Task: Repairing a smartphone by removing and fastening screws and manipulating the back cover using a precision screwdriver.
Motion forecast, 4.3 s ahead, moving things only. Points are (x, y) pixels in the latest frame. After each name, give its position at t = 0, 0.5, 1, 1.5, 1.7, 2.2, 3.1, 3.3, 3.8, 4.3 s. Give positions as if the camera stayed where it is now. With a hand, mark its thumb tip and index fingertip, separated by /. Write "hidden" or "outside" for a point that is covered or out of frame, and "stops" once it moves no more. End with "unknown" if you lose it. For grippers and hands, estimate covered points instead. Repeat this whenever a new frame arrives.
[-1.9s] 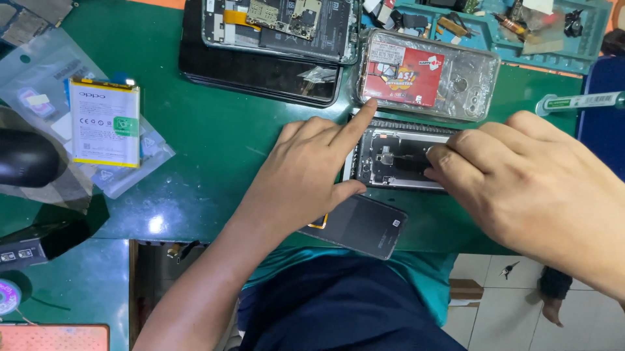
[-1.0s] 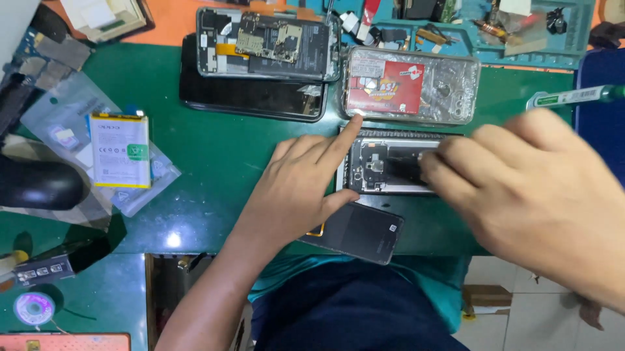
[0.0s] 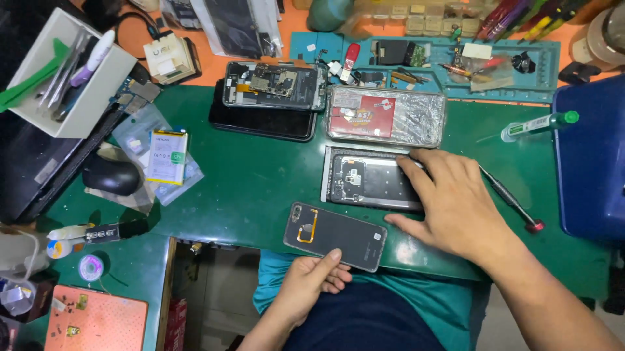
black phone back cover with orange flex cable: (335, 237) (243, 247) (286, 190) (325, 175) (331, 175) (338, 194) (349, 280) (313, 251) (296, 172) (296, 169)
opened black smartphone body: (384, 180) (394, 207) (344, 226) (348, 226) (348, 230) (353, 227) (353, 227) (353, 227) (352, 230) (352, 214)
flat black box with white edge: (378, 175) (388, 200) (345, 219) (350, 219) (349, 222) (362, 220) stops
left hand: (338, 252)/(350, 272) (240, 276)/(243, 243) (258, 210)/(259, 170) (293, 169)/(315, 152) (296, 168)/(317, 150) (262, 181)/(315, 159) (320, 285)/(329, 287) (290, 255)/(290, 258) (286, 216)/(279, 182) (284, 230)/(282, 224)
right hand: (390, 220)/(402, 159) (380, 251)/(429, 216) (334, 280)/(340, 237) (359, 244)/(378, 188) (379, 185)/(385, 167) (382, 192)/(379, 188) (371, 281)/(364, 250) (391, 246)/(394, 222) (351, 251)/(351, 204) (365, 221)/(366, 203)

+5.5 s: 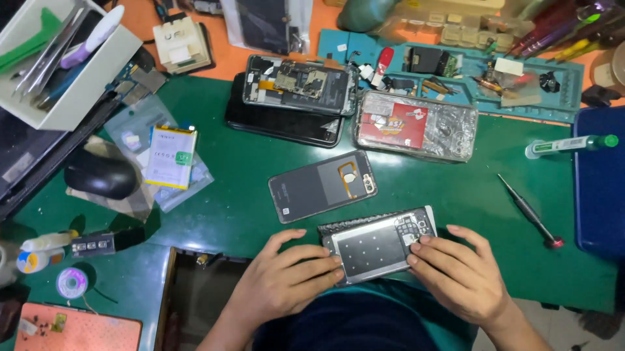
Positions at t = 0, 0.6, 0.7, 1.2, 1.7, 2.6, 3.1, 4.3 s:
black precision screwdriver with red cap: (528, 211) (528, 211) (528, 211) (528, 211) (522, 204) (524, 228) (527, 225) (548, 215)
black phone back cover with orange flex cable: (323, 186) (323, 186) (323, 186) (322, 173) (315, 172) (336, 155) stops
opened black smartphone body: (376, 248) (390, 226) (391, 225) (395, 230) stops
left hand: (333, 279)/(344, 276) (365, 242)/(363, 243) (368, 243)/(365, 247) (325, 204)/(316, 177) (314, 203)/(306, 173) (407, 116)/(404, 113) (424, 121)/(417, 132) (517, 167)/(504, 154)
right hand: (413, 267)/(410, 262) (449, 242)/(451, 239) (470, 230)/(471, 229) (500, 241)/(483, 241) (528, 216)/(536, 214) (540, 216)/(548, 209) (543, 214)/(552, 206) (558, 220)/(563, 214)

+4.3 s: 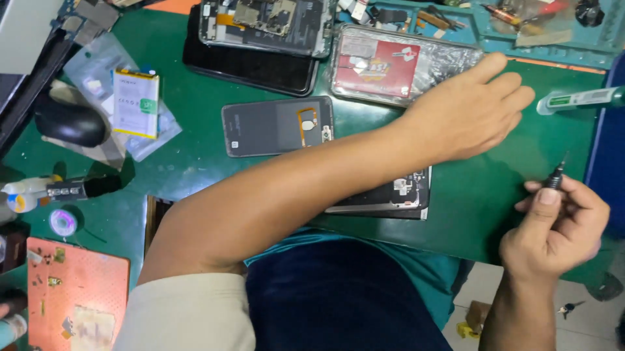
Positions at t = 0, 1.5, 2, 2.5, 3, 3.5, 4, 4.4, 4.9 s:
black precision screwdriver with red cap: (554, 181) (536, 187) (510, 196) (514, 195) (516, 201) (521, 210) (512, 204) (513, 201) (517, 204)
left hand: (516, 125)/(506, 107) (516, 117)/(504, 127) (478, 132)/(467, 114) (489, 141)/(492, 101) (502, 145)/(504, 104) (526, 165)/(523, 105) (493, 137)/(487, 88) (490, 141)/(473, 89) (508, 155)/(477, 83)
right hand: (554, 190)/(562, 184) (543, 188)/(554, 176) (516, 196)/(530, 185) (524, 194)/(543, 180) (529, 198)/(548, 190) (526, 208)/(539, 191) (523, 206)/(541, 195) (521, 203)/(538, 189) (519, 201)/(533, 189)

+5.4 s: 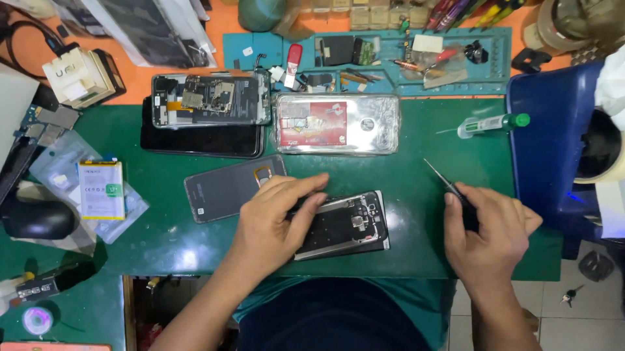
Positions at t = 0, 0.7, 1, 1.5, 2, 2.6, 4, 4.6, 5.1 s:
black phone back cover with orange flex cable: (234, 188) (240, 193) (254, 249) (332, 262) (331, 312) (271, 271) (318, 248) (306, 242) (314, 250)
left hand: (321, 200)/(325, 178) (231, 220)/(203, 173) (237, 272)/(235, 278) (291, 252)/(290, 218) (268, 325)/(277, 323) (251, 295)/(257, 307) (298, 263)/(316, 240) (248, 281)/(231, 242) (300, 264)/(299, 263)
right hand: (451, 193)/(458, 188) (415, 201)/(433, 183) (392, 244)/(372, 208) (374, 253)/(366, 213) (377, 304)/(376, 276) (384, 292)/(398, 258) (330, 271)/(325, 268) (325, 268)/(325, 265) (339, 215)/(337, 212)

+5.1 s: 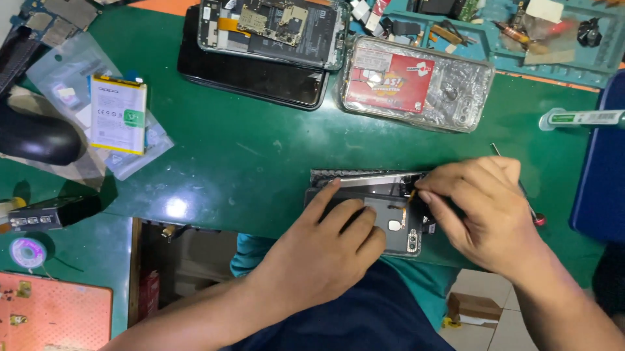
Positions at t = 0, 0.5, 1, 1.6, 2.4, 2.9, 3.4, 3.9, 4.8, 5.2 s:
black phone back cover with orange flex cable: (366, 224) (379, 217) (379, 216) (376, 218) (372, 221) (372, 221) (373, 222) (374, 222) (372, 228) (375, 228)
left hand: (375, 240)/(369, 238) (399, 250)/(409, 191) (401, 245)/(401, 180) (401, 251)/(401, 176) (390, 274)/(388, 195) (394, 276)/(390, 194) (397, 251)/(394, 174) (394, 251)/(392, 171) (384, 276)/(392, 196) (361, 241)/(373, 219)
right hand: (424, 192)/(421, 189) (418, 183)/(413, 178) (427, 195)/(429, 180) (410, 209)/(412, 179) (406, 212)/(409, 174) (407, 209)/(409, 175) (404, 218)/(414, 177) (401, 211)/(410, 174) (407, 221)/(412, 171) (402, 238)/(412, 174)

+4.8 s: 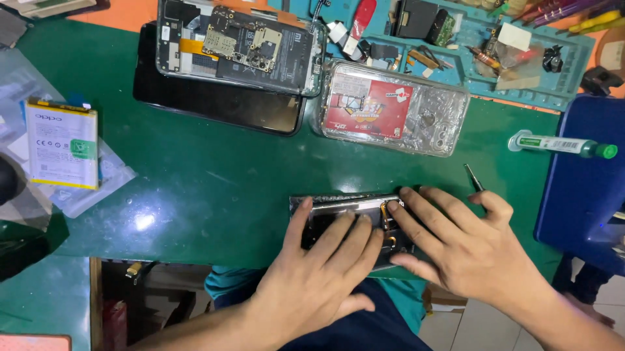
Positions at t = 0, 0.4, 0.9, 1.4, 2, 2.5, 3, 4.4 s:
black precision screwdriver with red cap: (479, 190) (479, 190) (479, 190) (509, 209) (491, 193) stops
black phone back cover with orange flex cable: (353, 253) (358, 257) (363, 256) (369, 259) stops
opened black smartphone body: (355, 219) (350, 221) (365, 217) (365, 217) (365, 217) (365, 217) (369, 218) (376, 215)
tiny metal bracket: hidden hidden hidden hidden hidden (421, 203) (402, 206) (396, 208)
left hand: (369, 308)/(376, 231) (346, 280)/(357, 255) (372, 320)/(369, 255) (419, 139)/(422, 145) (444, 188)/(442, 184) (426, 217)/(414, 180) (375, 210)/(391, 197) (383, 232)/(384, 217)
right hand: (390, 255)/(394, 204) (386, 273)/(394, 207) (464, 249)/(485, 203) (506, 233)/(535, 222) (515, 247)/(523, 237) (449, 225)/(454, 212) (415, 214)/(410, 205) (438, 208)/(441, 205)

